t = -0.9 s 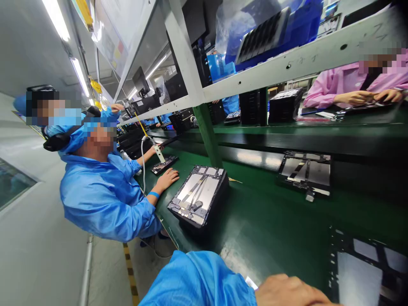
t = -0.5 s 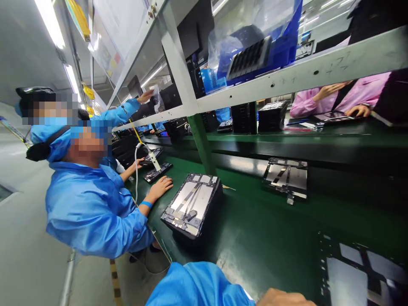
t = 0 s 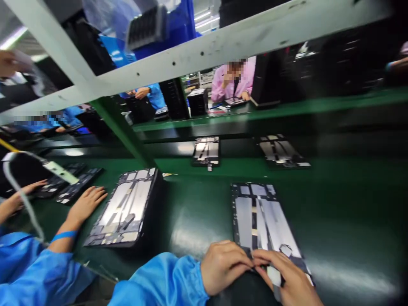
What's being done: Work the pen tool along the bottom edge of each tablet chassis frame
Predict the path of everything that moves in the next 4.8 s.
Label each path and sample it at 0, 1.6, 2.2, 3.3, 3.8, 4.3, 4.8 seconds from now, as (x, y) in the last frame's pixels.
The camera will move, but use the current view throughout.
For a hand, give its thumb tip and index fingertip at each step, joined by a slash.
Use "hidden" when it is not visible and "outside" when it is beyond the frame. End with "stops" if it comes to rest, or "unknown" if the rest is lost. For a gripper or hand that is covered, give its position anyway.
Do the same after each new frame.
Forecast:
black pen tool with white band: (275, 279) (293, 269) (303, 288) (291, 287) (311, 271) (275, 231) (267, 234)
right hand: (261, 266)/(251, 257) (272, 258)/(259, 245) (279, 271)/(274, 274) (271, 285)/(274, 291) (297, 278)/(287, 271) (255, 234)/(261, 239) (252, 241)/(257, 246)

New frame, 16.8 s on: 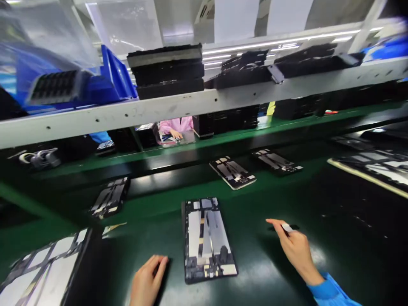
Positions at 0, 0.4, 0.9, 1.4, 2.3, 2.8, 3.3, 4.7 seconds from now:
black pen tool with white band: (288, 228) (267, 263) (270, 287) outside outside (258, 298) outside outside
open tablet chassis frame: (207, 238) (207, 256) (217, 256) (214, 251) stops
left hand: (166, 259)/(169, 263) (196, 291)/(184, 256) outside/(200, 284) (213, 305)/outside outside outside outside outside
right hand: (274, 222)/(266, 221) (255, 253)/(246, 231) (260, 294)/(248, 261) (225, 304)/(209, 294) outside/(206, 295) (241, 293)/(226, 282) outside outside

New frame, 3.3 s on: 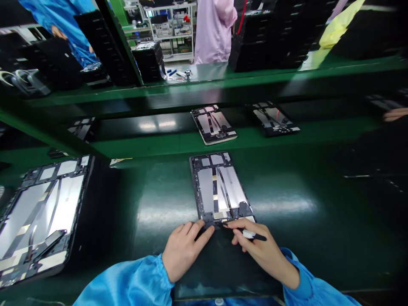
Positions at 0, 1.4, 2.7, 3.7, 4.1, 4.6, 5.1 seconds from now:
black pen tool with white band: (248, 234) (235, 241) (221, 200) (238, 205) (239, 204) (239, 204) (253, 193)
left hand: (201, 237)/(212, 226) (207, 275)/(220, 270) (202, 237)/(208, 230) (201, 235)/(211, 228) (201, 235)/(214, 227) (210, 236)/(218, 223) (199, 219)/(194, 198)
right hand: (233, 229)/(227, 228) (222, 245)/(226, 248) (208, 208)/(214, 210) (226, 209)/(229, 214) (225, 208)/(229, 214) (225, 207)/(230, 213) (247, 187)/(237, 190)

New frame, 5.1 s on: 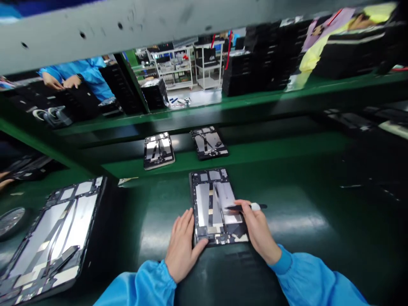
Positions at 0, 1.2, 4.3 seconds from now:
black pen tool with white band: (250, 207) (268, 183) (254, 216)
open tablet chassis frame: (217, 207) (260, 129) (285, 134)
left hand: (201, 235)/(196, 214) (245, 136)/(244, 135) (210, 237)/(211, 214)
right hand: (243, 201)/(236, 204) (261, 181)/(258, 175) (244, 223)/(240, 204)

